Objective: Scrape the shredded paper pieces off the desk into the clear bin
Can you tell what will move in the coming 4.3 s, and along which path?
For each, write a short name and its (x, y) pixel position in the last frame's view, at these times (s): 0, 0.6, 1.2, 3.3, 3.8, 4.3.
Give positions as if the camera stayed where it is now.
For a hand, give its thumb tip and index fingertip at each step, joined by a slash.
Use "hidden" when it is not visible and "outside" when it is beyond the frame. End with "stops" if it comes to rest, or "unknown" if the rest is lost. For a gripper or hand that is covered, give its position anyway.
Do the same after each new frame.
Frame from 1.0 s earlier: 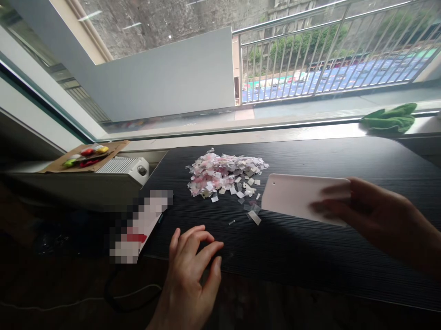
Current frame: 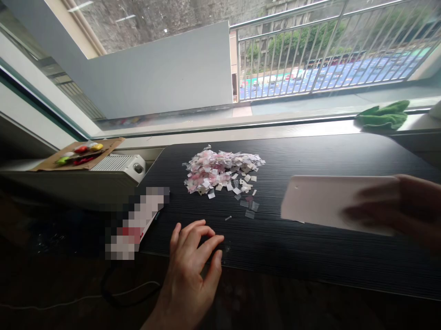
white plastic scraper: (294, 206) (285, 208) (269, 215) (256, 233) (324, 192) (346, 237)
square white paper scrap: hidden hidden hidden hidden (299, 217) (311, 272)
left hand: (210, 250)/(223, 240) (206, 252)/(218, 241) (202, 253)/(215, 243) (194, 253)/(208, 242) (195, 253)/(207, 244) (207, 260)/(217, 246)

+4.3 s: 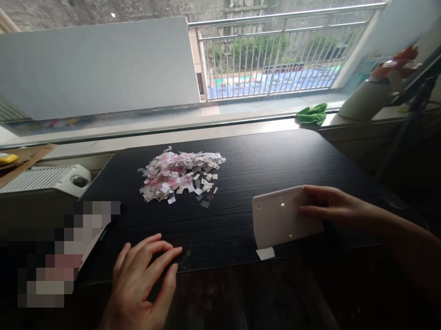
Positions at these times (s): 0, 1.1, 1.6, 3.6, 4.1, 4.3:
white plastic scraper: (287, 216) (232, 197) (235, 188) (217, 222) (232, 227) (231, 236)
left hand: (169, 269)/(179, 252) (163, 268)/(177, 251) (160, 267)/(174, 251) (154, 267)/(171, 253) stops
right hand: (297, 208)/(294, 209) (239, 195)/(241, 191) (243, 198)/(244, 193) (228, 218)/(231, 219) (240, 222)/(247, 225) (235, 228)/(245, 232)

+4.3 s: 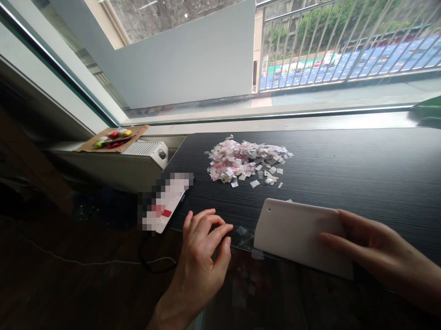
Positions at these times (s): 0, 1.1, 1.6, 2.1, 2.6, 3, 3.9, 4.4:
white plastic scraper: (303, 237) (286, 224) (277, 230) (294, 239) (335, 177) (318, 169) (341, 182) (345, 187)
long pointed paper scrap: hidden hidden hidden hidden hidden hidden (280, 190) (288, 202)
left hand: (222, 238)/(234, 230) (221, 240)/(237, 236) (217, 244)/(231, 242) (213, 248)/(227, 246) (221, 241)/(233, 236) (220, 242)/(231, 234) (219, 241)/(230, 233) (221, 238)/(233, 233)
right hand: (315, 230)/(319, 238) (301, 222)/(304, 226) (288, 230)/(292, 234) (315, 236)/(315, 238) (350, 184)/(349, 179) (336, 175)/(335, 171) (355, 183)/(352, 180) (367, 190)/(366, 188)

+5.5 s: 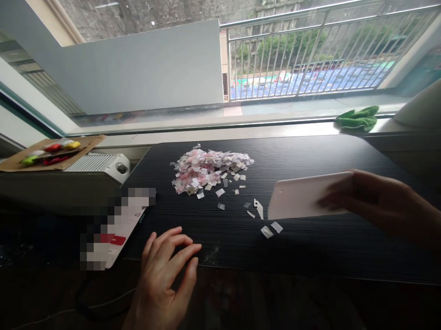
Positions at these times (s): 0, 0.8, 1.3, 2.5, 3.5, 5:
white plastic scraper: hidden (320, 230) (315, 224) (331, 250) (279, 208) (247, 233)

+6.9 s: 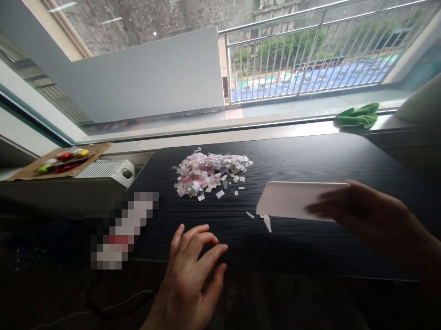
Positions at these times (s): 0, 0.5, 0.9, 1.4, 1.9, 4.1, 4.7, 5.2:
white plastic scraper: (302, 201) (315, 196) (320, 210) (326, 204) (336, 197) (328, 218) (260, 166) (259, 181)
long pointed paper scrap: (267, 222) (284, 229) (300, 249) (300, 249) (300, 249) hidden hidden hidden
left hand: (212, 261)/(227, 249) (207, 262)/(220, 249) (204, 263)/(215, 250) (205, 262)/(215, 251) (205, 263)/(215, 251) (204, 262)/(216, 251) (196, 262)/(207, 248) (199, 261)/(210, 247)
right hand: (317, 205)/(319, 203) (332, 196)/(332, 198) (329, 205)/(326, 205) (334, 197)/(327, 196) (342, 194)/(333, 184) (344, 219)/(345, 216) (273, 168)/(274, 165) (274, 184)/(273, 182)

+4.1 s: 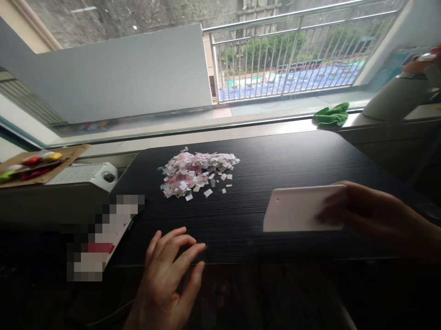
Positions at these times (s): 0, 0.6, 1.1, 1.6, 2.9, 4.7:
white plastic scraper: (305, 208) (245, 163) (244, 178) (237, 175) hidden (255, 233)
left hand: (192, 261)/(203, 248) (185, 262)/(196, 247) (187, 261)/(198, 246) (181, 264)/(191, 249) (174, 263)/(187, 250) (182, 278)/(192, 265)
right hand: (318, 207)/(320, 205) (257, 164)/(258, 162) (258, 180)/(258, 178) (248, 175)/(248, 174) unknown

